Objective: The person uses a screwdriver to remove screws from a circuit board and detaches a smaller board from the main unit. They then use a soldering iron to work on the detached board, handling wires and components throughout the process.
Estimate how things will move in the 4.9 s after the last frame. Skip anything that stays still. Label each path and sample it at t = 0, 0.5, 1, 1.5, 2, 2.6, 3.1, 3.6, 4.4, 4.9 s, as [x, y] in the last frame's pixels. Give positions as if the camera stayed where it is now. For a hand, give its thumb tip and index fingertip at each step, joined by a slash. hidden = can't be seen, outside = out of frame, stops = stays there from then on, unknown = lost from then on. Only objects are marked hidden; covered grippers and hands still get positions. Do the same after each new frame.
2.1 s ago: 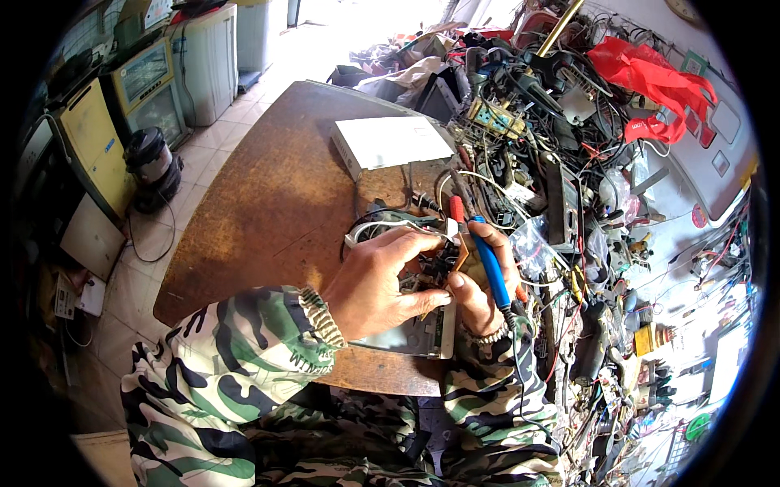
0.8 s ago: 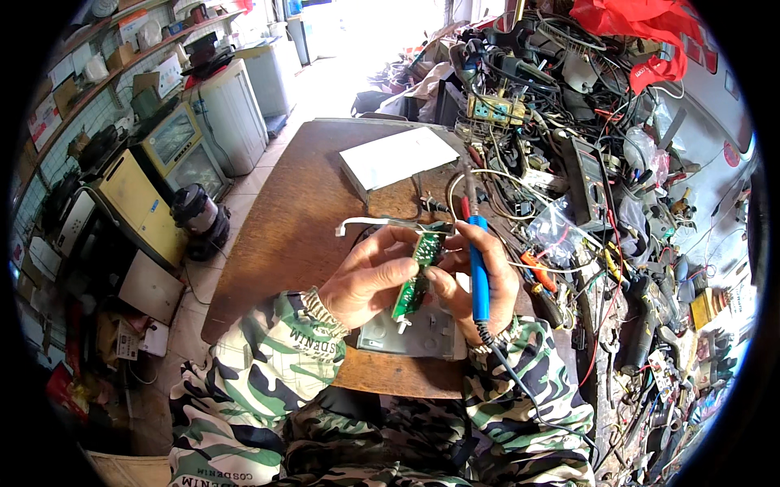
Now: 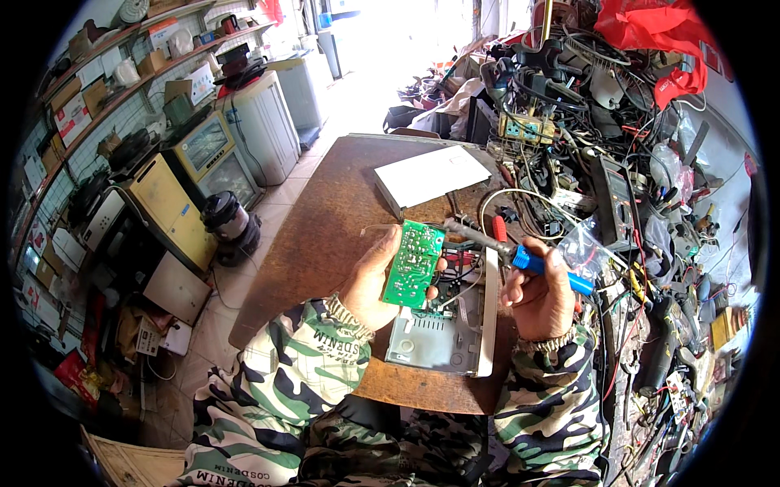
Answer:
small green circuit board: [413, 264] [416, 267] [416, 267] [408, 264] [411, 266] [412, 267] [414, 266] [412, 267] [408, 252] [411, 283]
blue-handled soldering iron: [528, 261] [513, 267] [511, 267] [461, 314] [452, 323] [453, 323] [455, 322] [454, 325] [517, 406] [538, 474]
left hand: [389, 224]/[429, 233] [391, 228]/[429, 235] [393, 229]/[429, 236] [385, 222]/[423, 234] [389, 225]/[424, 234] [391, 226]/[426, 235] [393, 225]/[431, 236] [391, 225]/[427, 237] [519, 322]/[530, 339] [535, 371]/[544, 383]
right hand: [559, 252]/[519, 242] [526, 261]/[514, 258] [521, 266]/[513, 257] [460, 333]/[447, 308] [460, 344]/[435, 323] [460, 342]/[440, 320] [461, 341]/[443, 321] [454, 342]/[440, 324] [494, 434]/[506, 405] outside/[535, 485]

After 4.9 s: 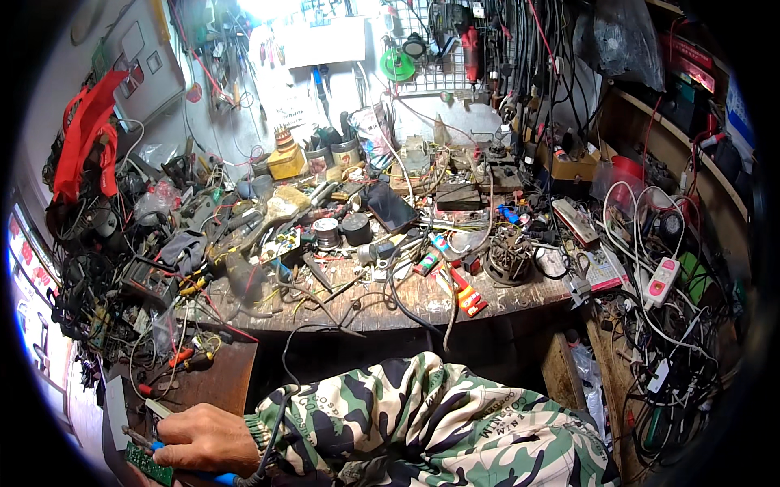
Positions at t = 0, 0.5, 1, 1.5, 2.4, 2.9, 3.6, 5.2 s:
small green circuit board: [147, 464] [153, 472] [159, 453] [160, 468] [157, 468] [155, 469] [157, 455] hidden
blue-handled soldering iron: [161, 449] [195, 441] [246, 424] [258, 447] [372, 221] [368, 239] [435, 219] [481, 137]
left hand: [222, 397]/[244, 385] [128, 475]/[133, 457] [135, 455]/[140, 435] [136, 470]/[139, 451] [135, 463]/[136, 450] [134, 462]/[135, 449] [132, 441]/[135, 430] [126, 440]/[129, 430]

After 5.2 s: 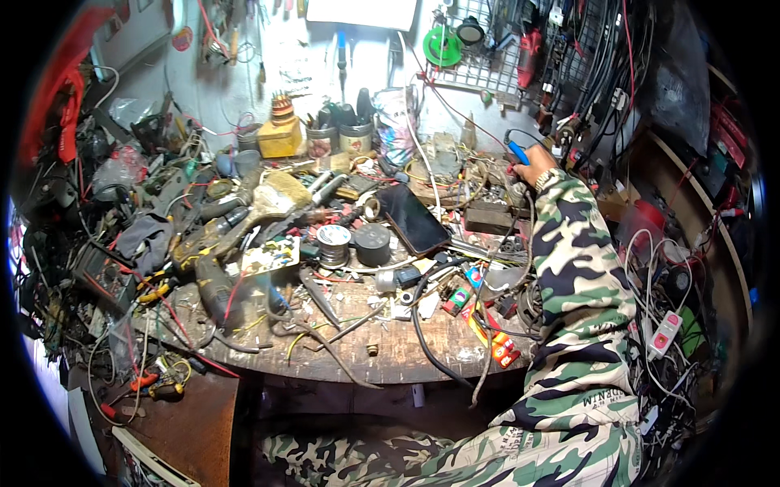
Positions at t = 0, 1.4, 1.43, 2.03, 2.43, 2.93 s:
blue-handled soldering iron: [516, 150] [288, 298] [289, 299] [328, 255] [319, 275] outside
right hand: [516, 168]/[525, 166] [312, 296]/[294, 263] [313, 292]/[297, 261] [341, 220]/[343, 223] [330, 236]/[327, 243] outside

